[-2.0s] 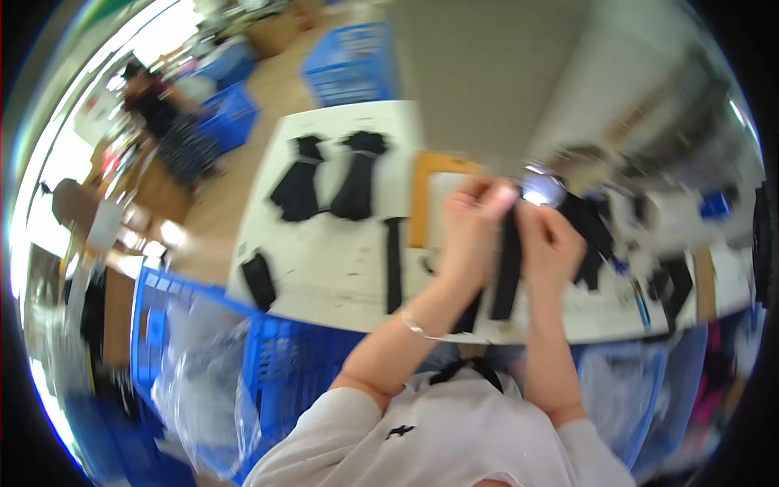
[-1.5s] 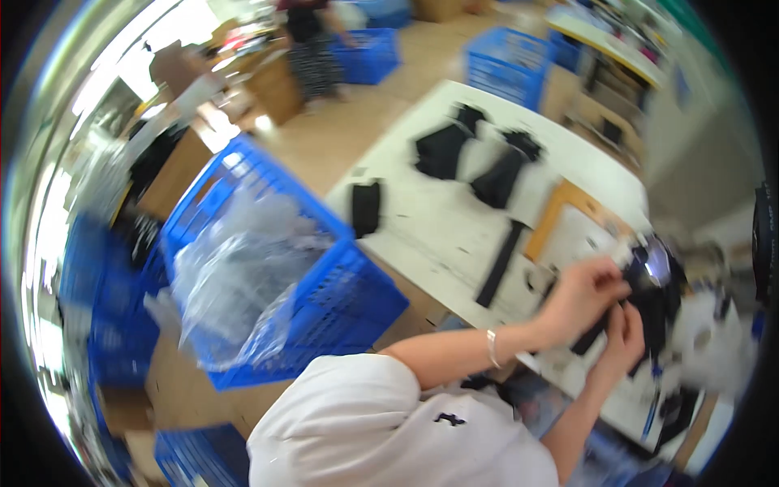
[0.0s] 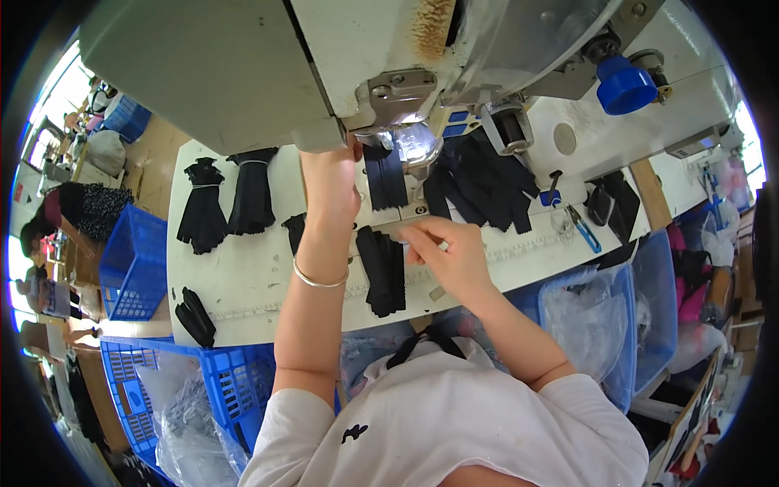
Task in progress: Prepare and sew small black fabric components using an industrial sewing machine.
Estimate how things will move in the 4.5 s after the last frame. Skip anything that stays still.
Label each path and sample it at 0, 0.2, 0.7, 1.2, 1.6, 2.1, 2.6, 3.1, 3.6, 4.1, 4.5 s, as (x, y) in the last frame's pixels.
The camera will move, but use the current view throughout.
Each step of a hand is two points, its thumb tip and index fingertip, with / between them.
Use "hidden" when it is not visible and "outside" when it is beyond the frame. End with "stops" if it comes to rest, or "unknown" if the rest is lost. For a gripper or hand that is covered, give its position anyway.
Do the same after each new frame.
black zipper: (385, 173) (386, 172) (303, 258) stops
black zipper: hidden hidden hidden (496, 197) (483, 237) (413, 297) (402, 285) (424, 283) (423, 279) (433, 293) (428, 287)
left hand: (348, 129)/(349, 116) (343, 129)/(341, 124) (297, 245)/(291, 253) (475, 227)/(486, 203) (474, 252)/(479, 217) (401, 287)/(398, 281) (346, 253)/(334, 234) (393, 258)/(399, 248) (401, 261)/(392, 243) (406, 267)/(400, 253) (419, 262)/(414, 246)
right hand: (409, 230)/(408, 230) (469, 188)/(468, 182) (494, 159)/(500, 149) (501, 181)/(509, 211) (490, 246)/(488, 248) (423, 310)/(424, 300) (407, 293)/(411, 280) (424, 277)/(426, 268) (421, 269)/(425, 262) (445, 270)/(449, 266) (451, 260)/(456, 258)

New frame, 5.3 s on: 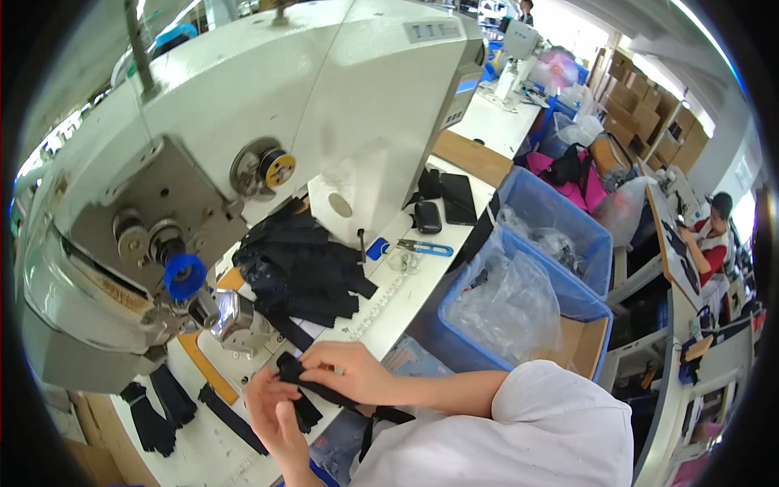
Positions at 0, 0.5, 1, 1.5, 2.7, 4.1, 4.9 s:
black zipper: (316, 382) (314, 376) (311, 386) (300, 384) (245, 366) (231, 354) (205, 382)
left hand: (288, 392)/(267, 370) (305, 363)/(289, 345) (292, 368)/(281, 356) (274, 363)/(265, 353) (212, 320)/(213, 317) (208, 314)/(212, 318) (185, 366)/(189, 365)
right hand: (308, 378)/(310, 367) (321, 362)/(320, 354) (309, 368)/(312, 362) (299, 368)/(307, 365) (247, 339)/(255, 336) (241, 329)/(250, 331) (302, 276)/(299, 267)

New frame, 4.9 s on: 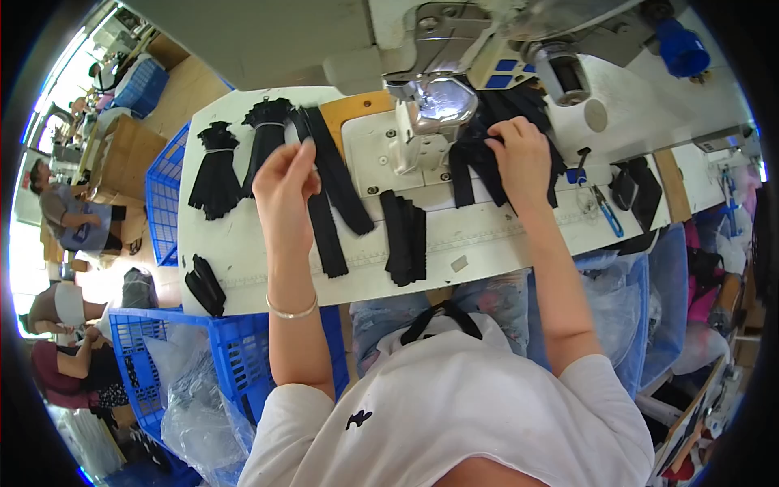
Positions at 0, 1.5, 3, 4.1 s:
black zipper: (333, 173) (317, 206) stops
black zipper: hidden (462, 259) (426, 244) (444, 263)
small black fabric strip: hidden hidden (389, 219) (414, 200)
left hand: (307, 146)/(311, 147) (455, 272)/(447, 251) (374, 208)/(371, 196) (406, 213)/(400, 194)
right hand: (491, 141)/(496, 131) (464, 259)/(465, 251) (441, 244)/(441, 234) (427, 235)/(428, 231)

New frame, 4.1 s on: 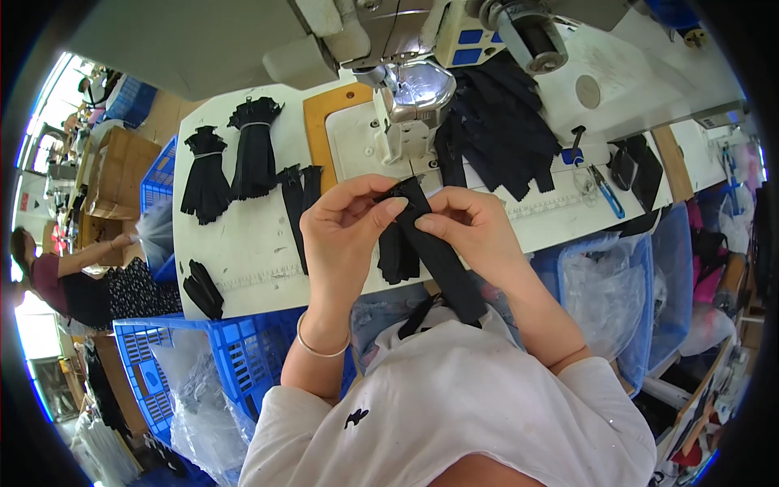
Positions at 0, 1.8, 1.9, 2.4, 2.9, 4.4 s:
black zipper: (438, 252) (412, 174) (409, 173) (396, 135) (376, 115) (304, 217)
left hand: (396, 202)/(389, 182) (397, 148)/(397, 152) (395, 145)/(395, 151) (371, 83)/(370, 90) (324, 85)/(326, 84) (452, 174)/(462, 150)
right hand: (419, 224)/(421, 220) (422, 197)/(424, 198) (421, 193)/(424, 193) (413, 133)/(416, 138) (454, 176)/(462, 157) (537, 239)/(542, 242)

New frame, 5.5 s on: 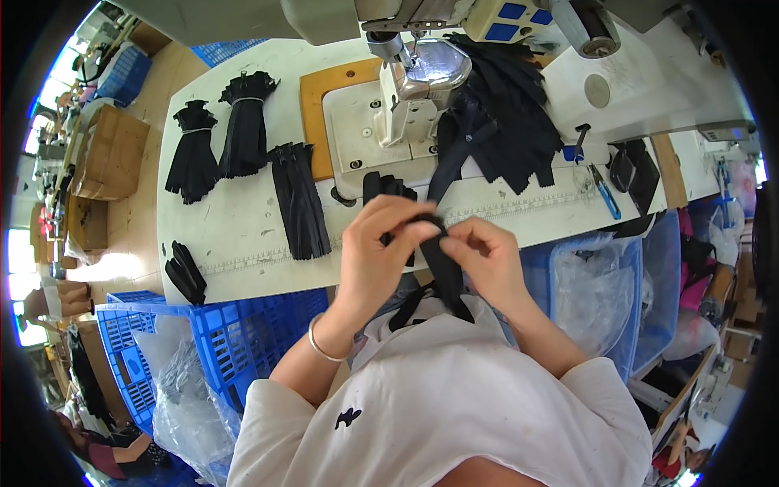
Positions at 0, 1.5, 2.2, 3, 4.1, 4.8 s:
black zipper: (443, 265) (429, 231) (416, 162) (414, 152) (415, 134) (336, 98)
left hand: (419, 220)/(412, 206) (401, 201)/(390, 179) (389, 87)/(391, 83) (403, 112)/(393, 111) (389, 72)/(386, 77) (295, 62)/(300, 62)
right hand: (443, 247)/(448, 245) (425, 208)/(426, 199) (412, 129)/(418, 142) (415, 152)/(422, 154) (420, 114)/(421, 124) (455, 163)/(466, 141)

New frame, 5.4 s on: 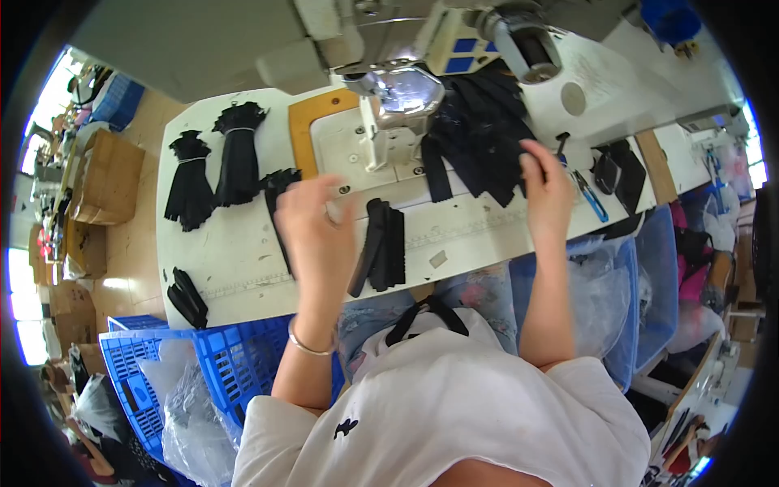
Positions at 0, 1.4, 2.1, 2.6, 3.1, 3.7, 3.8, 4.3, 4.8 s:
black zipper: hidden (439, 262) (413, 267) (429, 260) (439, 264) (435, 258) (435, 261) (408, 204) (400, 193)
small black fabric strip: (366, 250) (373, 246) (407, 239) (420, 218) (417, 221) (405, 211) (401, 206) hidden hidden
left hand: (360, 203)/(351, 191) (367, 246)/(364, 225) (392, 255)/(389, 247) (406, 218)/(407, 205) (413, 237)/(406, 218) (403, 224)/(399, 209) (398, 218)/(397, 204) (360, 124)/(365, 114) (351, 102)/(355, 103)
right hand: (529, 158)/(529, 145) (435, 240)/(435, 241) (429, 233)/(423, 224) (429, 256)/(433, 245) (432, 243)/(436, 242) (429, 229)/(428, 228) (424, 230)/(423, 231) (393, 160)/(401, 166) (385, 135)/(390, 143)

